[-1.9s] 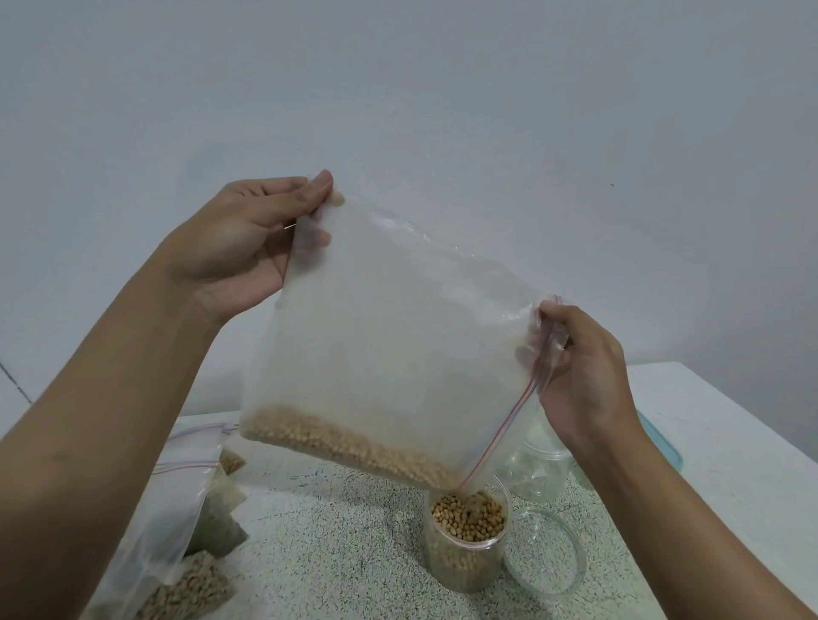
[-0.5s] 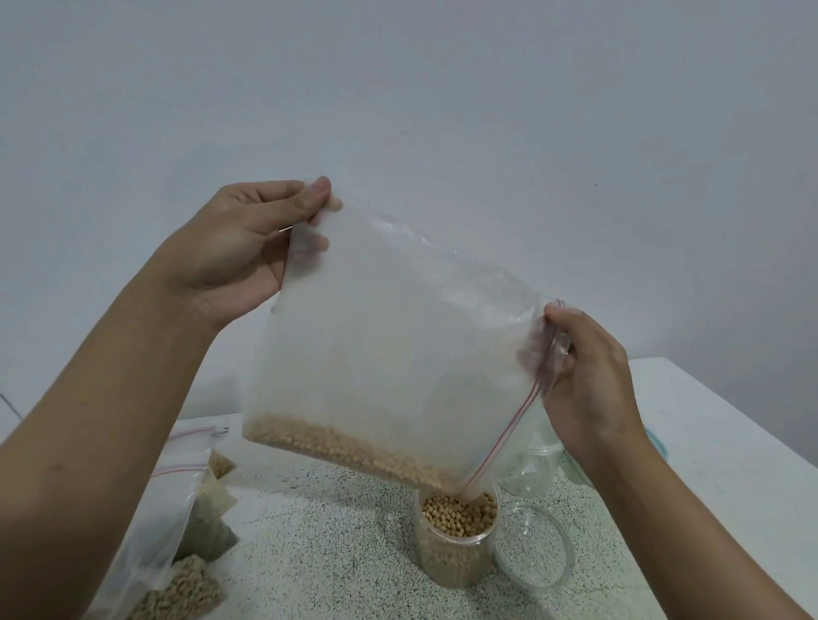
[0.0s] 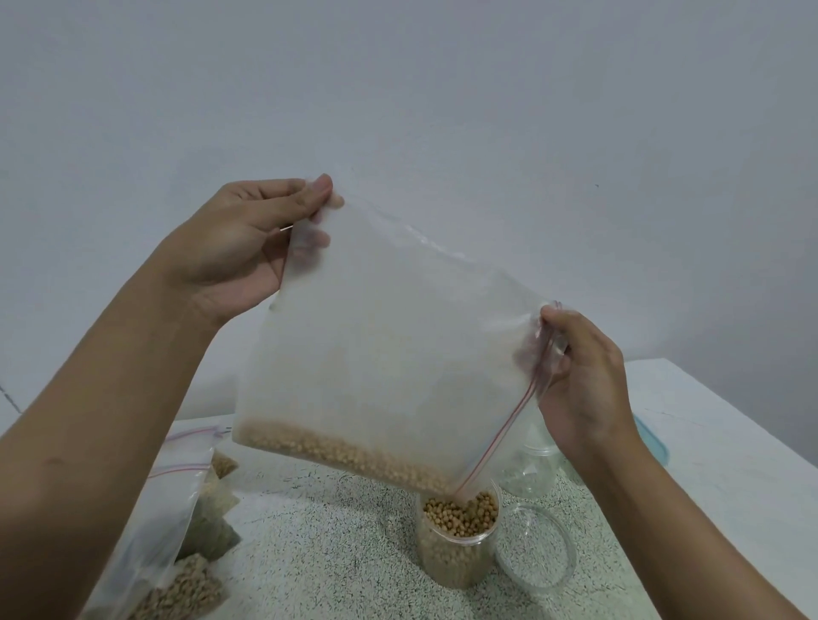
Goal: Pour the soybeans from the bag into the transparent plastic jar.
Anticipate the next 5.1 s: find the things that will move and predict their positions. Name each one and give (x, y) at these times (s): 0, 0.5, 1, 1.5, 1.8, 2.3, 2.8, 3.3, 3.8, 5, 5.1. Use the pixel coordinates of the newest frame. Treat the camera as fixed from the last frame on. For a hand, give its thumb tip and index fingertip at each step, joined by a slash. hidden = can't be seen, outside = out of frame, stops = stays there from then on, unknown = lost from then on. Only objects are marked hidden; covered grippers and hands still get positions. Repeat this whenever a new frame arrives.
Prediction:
clear zip bag with red seal: (386, 355) (375, 355) (376, 357) (383, 357) (382, 358) (380, 355) (398, 355) (412, 349) (395, 355) (432, 337) (430, 336)
left hand: (332, 183)/(345, 206) (325, 184)/(338, 206) (327, 182)/(343, 208) (330, 179)/(346, 201) (329, 180)/(345, 202) (331, 178)/(346, 197) (362, 179)/(376, 199) (391, 176)/(404, 196) (380, 173)/(389, 192) (485, 175)/(463, 193) (488, 172)/(461, 194)
right hand: (536, 310)/(546, 319) (522, 317)/(533, 334) (514, 321)/(526, 338) (517, 326)/(527, 345) (518, 325)/(536, 344) (521, 323)/(537, 346) (535, 327)/(549, 347) (537, 331)/(553, 353) (531, 326)/(559, 364) (578, 329)/(571, 348) (578, 330)/(571, 349)

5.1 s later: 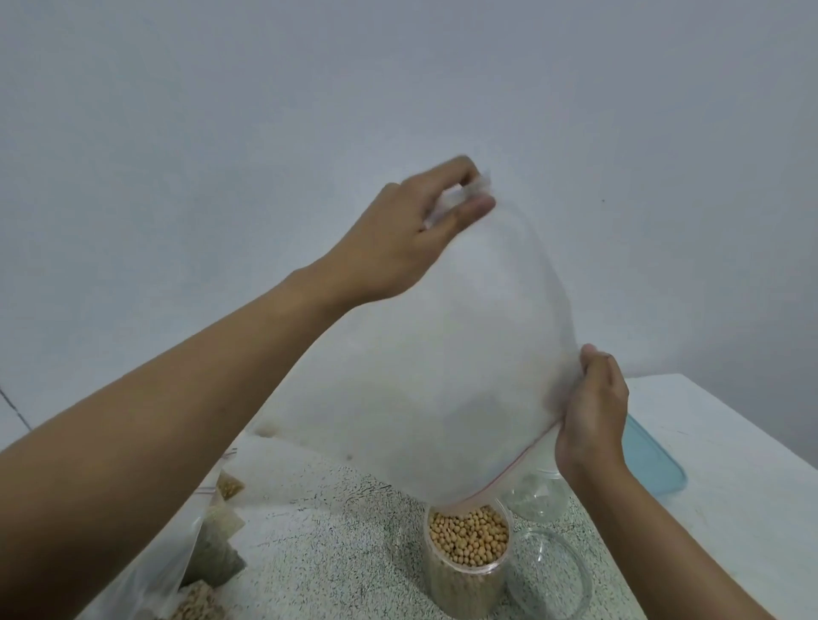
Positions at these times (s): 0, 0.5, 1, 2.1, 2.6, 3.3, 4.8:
clear zip bag with red seal: (435, 358) (425, 368) (433, 378) (464, 373) (452, 377) (389, 401) (504, 463)
left hand: (489, 196)/(462, 217) (477, 213)/(453, 227) (320, 371)/(320, 377) (410, 310)/(402, 326) (390, 319)/(384, 332) (274, 382)/(270, 378) (510, 309)/(502, 326)
right hand: (586, 349)/(579, 370) (575, 344)/(570, 369) (568, 355)/(563, 376) (567, 374)/(556, 380) (574, 372)/(558, 377) (516, 317)/(524, 335) (556, 386)/(556, 379)

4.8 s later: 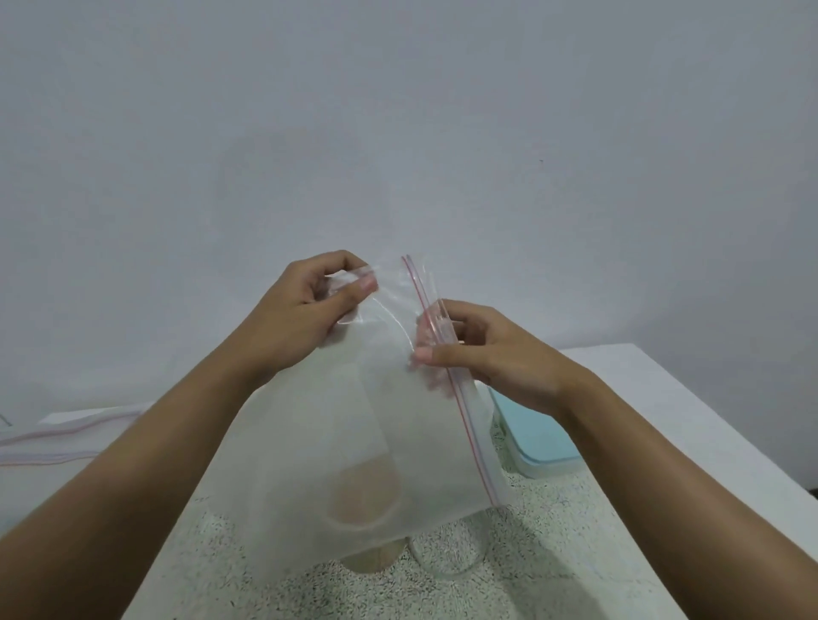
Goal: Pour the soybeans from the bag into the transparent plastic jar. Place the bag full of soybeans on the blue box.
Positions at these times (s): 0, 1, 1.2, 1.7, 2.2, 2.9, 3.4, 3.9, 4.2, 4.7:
clear zip bag with red seal: (355, 428) (337, 401) (376, 379) (556, 362) (599, 414) (602, 434) (624, 465) (657, 475) (666, 516) (661, 524)
left hand: (373, 274)/(371, 291) (293, 267)/(316, 260) (312, 269)/(327, 248) (458, 280)/(458, 254) (505, 369)/(500, 346) (514, 383)/(534, 416) (556, 426)/(546, 412) (571, 422)/(549, 388) (557, 431)/(567, 446) (533, 452)/(544, 475)
right hand: (418, 353)/(424, 345) (468, 341)/(469, 313) (510, 302)/(511, 283) (613, 291)/(601, 297) (633, 346)/(627, 352) (635, 370)/(622, 382) (645, 404)/(637, 424) (662, 387)/(646, 390) (655, 417)/(647, 417) (659, 419)/(655, 415)

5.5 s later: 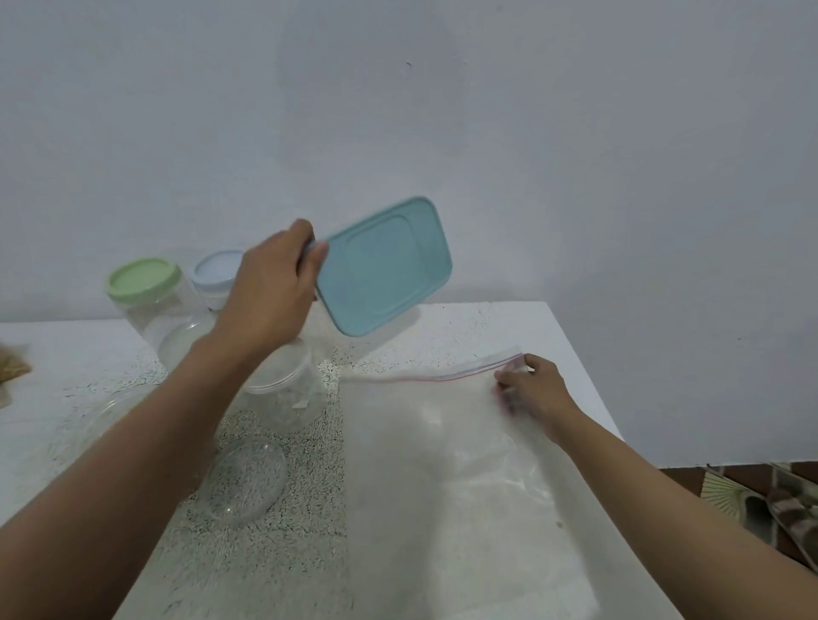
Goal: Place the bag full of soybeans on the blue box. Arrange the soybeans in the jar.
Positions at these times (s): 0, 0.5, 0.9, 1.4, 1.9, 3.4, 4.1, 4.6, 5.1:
clear zip bag with red seal: (458, 486) (443, 477) stops
clear plastic jar of soybeans: (134, 428) (134, 428) (134, 428) (134, 428) (134, 428) (97, 453) (136, 451) stops
clear round jar lid: (243, 479) (243, 479) (243, 479) (243, 479) (243, 479) (194, 447) (102, 417) (97, 434) (107, 425)
plastic box with blue lid: (381, 267) (410, 382) (411, 393) stops
left hand: (323, 237)/(310, 259) (362, 325)/(349, 345) (341, 356)/(344, 354) (346, 337)/(350, 344) (179, 367)/(180, 371) (119, 460)/(151, 382) (153, 475)/(162, 392) (134, 481)/(167, 409) (144, 482)/(159, 402)
right hand: (499, 376)/(503, 375) (487, 368)/(490, 373) (498, 371)/(497, 377) (487, 339)/(485, 327) (297, 406)/(297, 410) (183, 408)/(184, 411) (56, 456)/(89, 409) (70, 484)/(60, 409) (20, 465)/(119, 380)

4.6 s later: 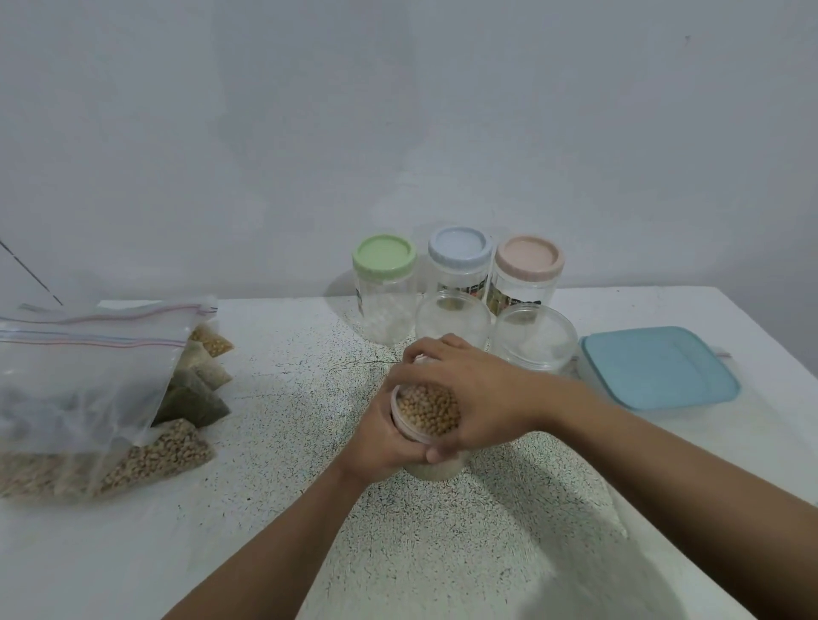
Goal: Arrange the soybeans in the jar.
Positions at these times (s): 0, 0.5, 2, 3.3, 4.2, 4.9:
clear plastic jar of soybeans: (431, 428) (430, 426) (435, 427) (435, 427) (435, 429) (414, 414)
clear round jar lid: (428, 407) (430, 399) (433, 403) (433, 405) (432, 407) (411, 389)
left hand: (445, 454)/(427, 385) (439, 456)/(429, 378) (444, 457)/(430, 381) (453, 456)/(430, 379) (450, 461)/(433, 375) (371, 378)/(377, 373)
right hand: (424, 455)/(382, 382) (383, 436)/(411, 355) (410, 432)/(394, 363) (428, 441)/(395, 371) (403, 438)/(403, 368) (416, 434)/(432, 402)

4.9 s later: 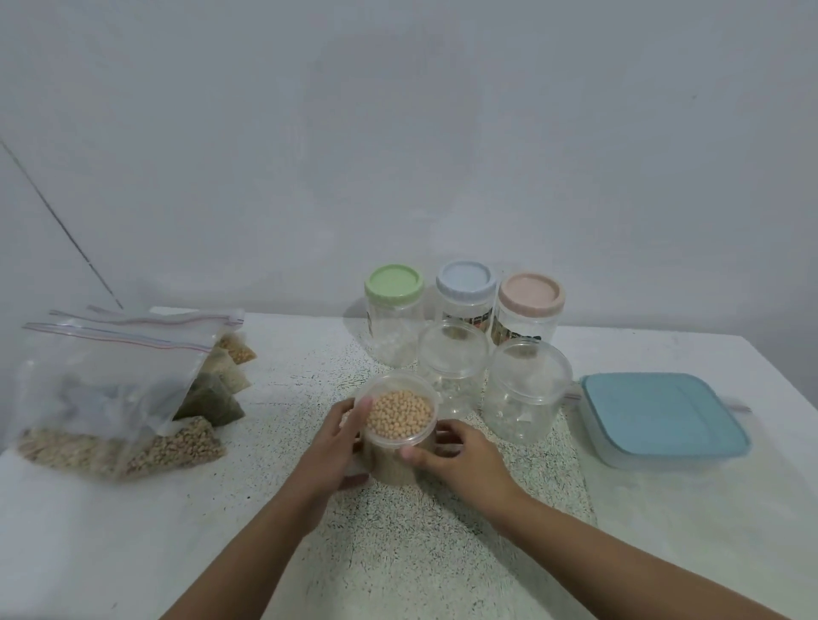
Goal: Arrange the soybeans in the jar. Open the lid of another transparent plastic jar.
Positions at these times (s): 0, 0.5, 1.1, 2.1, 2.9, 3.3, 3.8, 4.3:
clear plastic jar of soybeans: (396, 432) (369, 377) (372, 365) (374, 356) stops
clear round jar lid: (397, 409) (373, 357) (378, 345) stops
empty clear plastic jar: (451, 368) (451, 368) (438, 351) (352, 446) (349, 451) stops
clear round jar lid: (452, 348) (452, 348) (451, 341) (356, 423) stops
left hand: (365, 396)/(374, 392) (352, 350)/(356, 361) (359, 338)/(362, 349) (370, 478)/(375, 398) (366, 475)/(387, 412) (366, 480)/(383, 416) (363, 481)/(383, 419) (360, 481)/(380, 416)
right hand: (399, 452)/(425, 425) (372, 397)/(397, 407) (400, 355)/(409, 361) (298, 428)/(320, 390) (308, 452)/(306, 433) (301, 441)/(315, 404) (309, 451)/(308, 423) (323, 458)/(304, 434)

